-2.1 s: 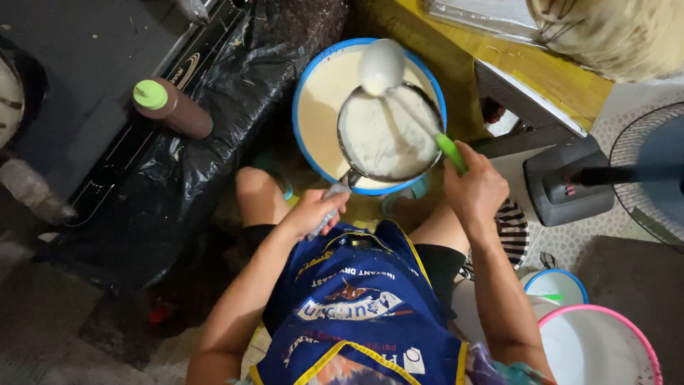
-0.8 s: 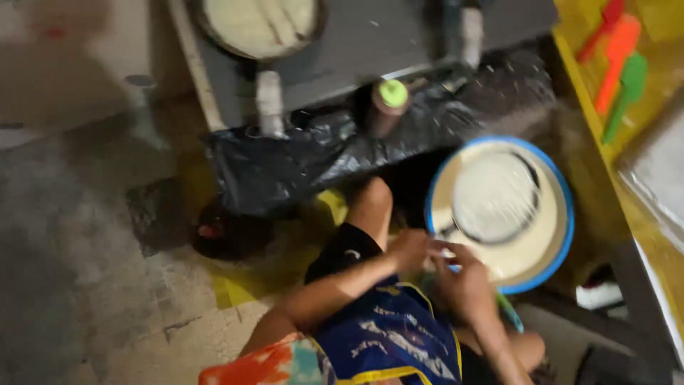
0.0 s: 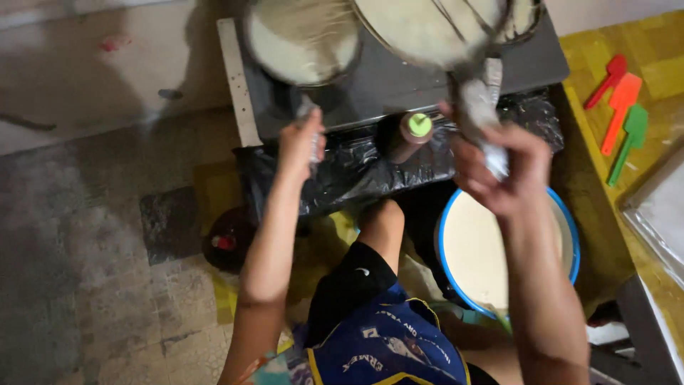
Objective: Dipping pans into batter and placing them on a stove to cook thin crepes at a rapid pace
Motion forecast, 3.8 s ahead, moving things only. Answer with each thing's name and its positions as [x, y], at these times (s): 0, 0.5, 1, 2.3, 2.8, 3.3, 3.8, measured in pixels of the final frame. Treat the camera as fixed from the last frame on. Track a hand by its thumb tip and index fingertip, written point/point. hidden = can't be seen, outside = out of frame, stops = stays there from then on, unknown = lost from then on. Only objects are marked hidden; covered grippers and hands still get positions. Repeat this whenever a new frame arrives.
crepe pan with wrapped handle: [302, 34] [297, 52] stops
crepe pan with wrapped handle: [430, 21] outside outside [500, 144] [308, 136] [469, 241] [502, 267]
squeeze bottle with green cap: [408, 137] [408, 137] [408, 137] [408, 137] [414, 140] [523, 306] [570, 353]
right hand: [489, 128]/[448, 109] [675, 343]/[681, 335] outside [534, 274]/[497, 271] [388, 166]/[435, 121] [486, 309]/[509, 282] [530, 331]/[564, 331]

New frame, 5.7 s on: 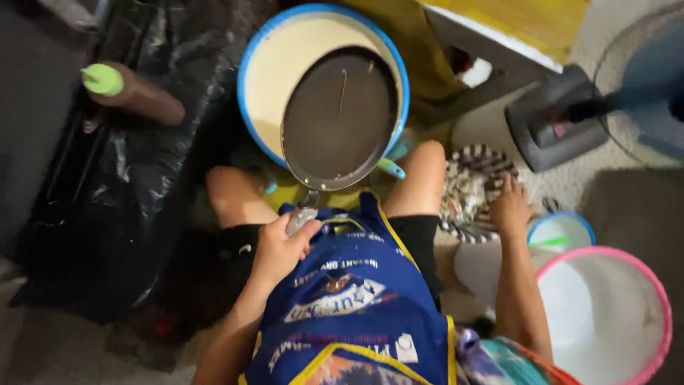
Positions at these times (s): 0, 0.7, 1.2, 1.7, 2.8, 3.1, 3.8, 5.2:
crepe pan with wrapped handle: [340, 118] [266, 127] [273, 93] [255, 73] [324, 112] [334, 104] [323, 104] [290, 84]
ladle with green handle: [389, 167] [387, 111] [395, 105] [332, 74] [366, 95] [388, 89] [389, 93] [369, 162]
left hand: [317, 223]/[304, 237] [256, 207]/[249, 221] [253, 167]/[236, 182] [250, 138]/[257, 158] [306, 167]/[304, 183] [313, 185]/[313, 194] [303, 183]/[303, 193] [258, 171]/[240, 166]
right hand: [498, 192]/[511, 176] [416, 125]/[416, 119] [451, 124]/[449, 103] [399, 120]/[389, 83] [411, 143]/[414, 118] [430, 146]/[434, 119] [419, 154]/[432, 132] [361, 172]/[375, 155]

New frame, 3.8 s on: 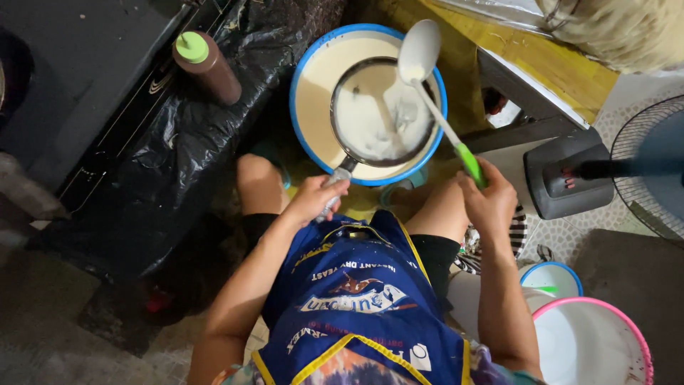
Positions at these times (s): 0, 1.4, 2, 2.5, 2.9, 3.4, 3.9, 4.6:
crepe pan with wrapped handle: [383, 112] [360, 88] outside outside stops
ladle with green handle: [440, 115] [402, 177] [416, 181] stops
squeeze bottle with green cap: [208, 68] [208, 68] [208, 68] [208, 68] [208, 68] [208, 68] [208, 68] [194, 61]
left hand: [346, 182]/[342, 192] [308, 161]/[293, 153] [299, 75]/[304, 100] outside outside [240, 49]/[281, 51] [435, 74]/[423, 43] [161, 246]/[156, 252]
right hand: [461, 175]/[475, 158] [398, 183]/[412, 171] outside [451, 7]/[421, 1] [542, 98]/[551, 91] [576, 83]/[611, 52] [520, 67]/[507, 79] [186, 107]/[210, 36]

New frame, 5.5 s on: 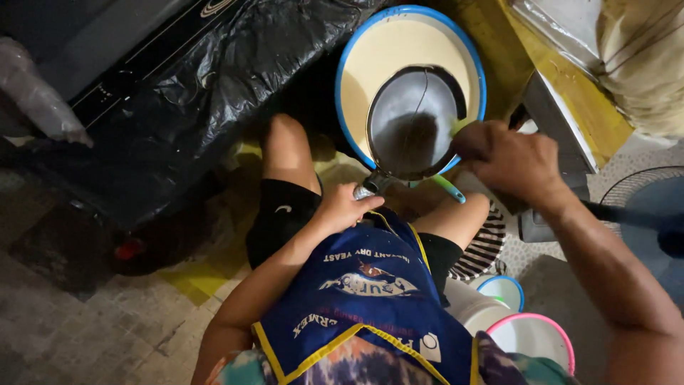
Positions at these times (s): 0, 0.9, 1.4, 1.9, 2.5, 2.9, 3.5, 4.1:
crepe pan with wrapped handle: [417, 123] [308, 75] [369, 100] [386, 76] [374, 58] [388, 46] [423, 109] [401, 88]
ladle with green handle: [446, 186] [455, 162] [461, 147] [487, 157] [481, 98] [473, 108] [465, 122] [496, 132]
squeeze bottle with green cap: [492, 166] [254, 9] stops
left hand: [382, 201]/[364, 206] [306, 209]/[286, 210] [337, 178]/[318, 178] [349, 142]/[329, 149] [354, 131]/[346, 147] [386, 152]/[379, 165] [396, 173]/[378, 178] [377, 166]/[350, 168]
right hand: [464, 184]/[480, 160] [361, 121]/[375, 93] [479, 170]/[479, 166] [521, 192]/[525, 173] [512, 160]/[523, 131] [507, 175]/[519, 144] [487, 179]/[495, 158] [510, 190]/[518, 173]

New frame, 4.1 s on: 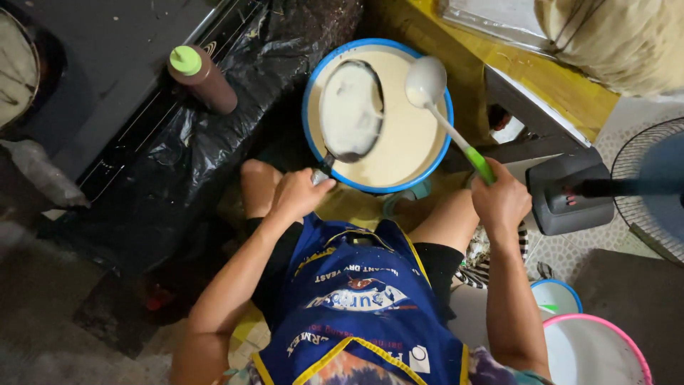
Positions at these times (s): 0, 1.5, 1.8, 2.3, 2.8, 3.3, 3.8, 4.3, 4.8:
crepe pan with wrapped handle: [15, 70] outside outside [370, 24] [630, 30] [647, 11] [239, 8] [87, 180] [355, 159]
crepe pan with wrapped handle: [352, 110] [347, 102] [170, 23] outside stops
ladle with green handle: [451, 128] [421, 195] stops
squeeze bottle with green cap: [204, 80] [204, 80] [204, 80] [204, 80] [204, 80] [204, 80] [210, 70] [216, 60] [415, 150]
left hand: [334, 182]/[314, 189] [235, 151]/[243, 168] [147, 147]/[161, 164] [43, 159]/[57, 146] [179, 170]/[161, 195] [243, 154]/[217, 157] [371, 169]/[344, 163] [192, 271]/[198, 284] [334, 230]/[326, 245]
right hand: [478, 180]/[483, 162] [2, 162]/[10, 178] outside [420, 152]/[395, 128] [552, 131]/[602, 105] [569, 110]/[618, 79] [361, 155]/[312, 168] [198, 87]/[217, 56] [396, 164]/[401, 117]

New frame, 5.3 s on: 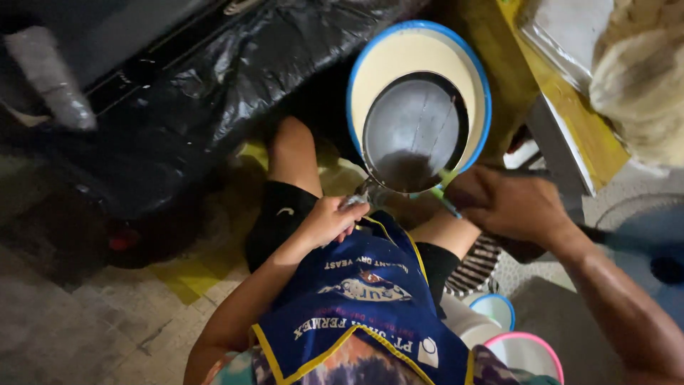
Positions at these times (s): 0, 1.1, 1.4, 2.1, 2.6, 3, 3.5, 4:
crepe pan with wrapped handle: [416, 133] [275, 43] [87, 33] [378, 104] [409, 99] [432, 92] [410, 65] [449, 62]
ladle with green handle: [446, 202] [446, 202] [443, 198] [437, 187] [512, 157] [488, 145] [514, 88] [488, 123]
squeeze bottle with green cap: [494, 212] [392, 41] [285, 4] [266, 25] stops
left hand: [366, 206]/[357, 219] [281, 181]/[277, 193] [210, 197]/[209, 208] [333, 192]/[311, 200] [344, 153]/[319, 149] [377, 137]/[365, 156] [363, 123]/[356, 148] [410, 137]/[402, 158]
right hand: [464, 216]/[474, 175] [365, 40]/outside [268, 28]/outside [454, 195]/[448, 196] [548, 194]/[547, 185] [520, 199]/[529, 171] [528, 154]/[546, 124] [508, 192]/[524, 161]

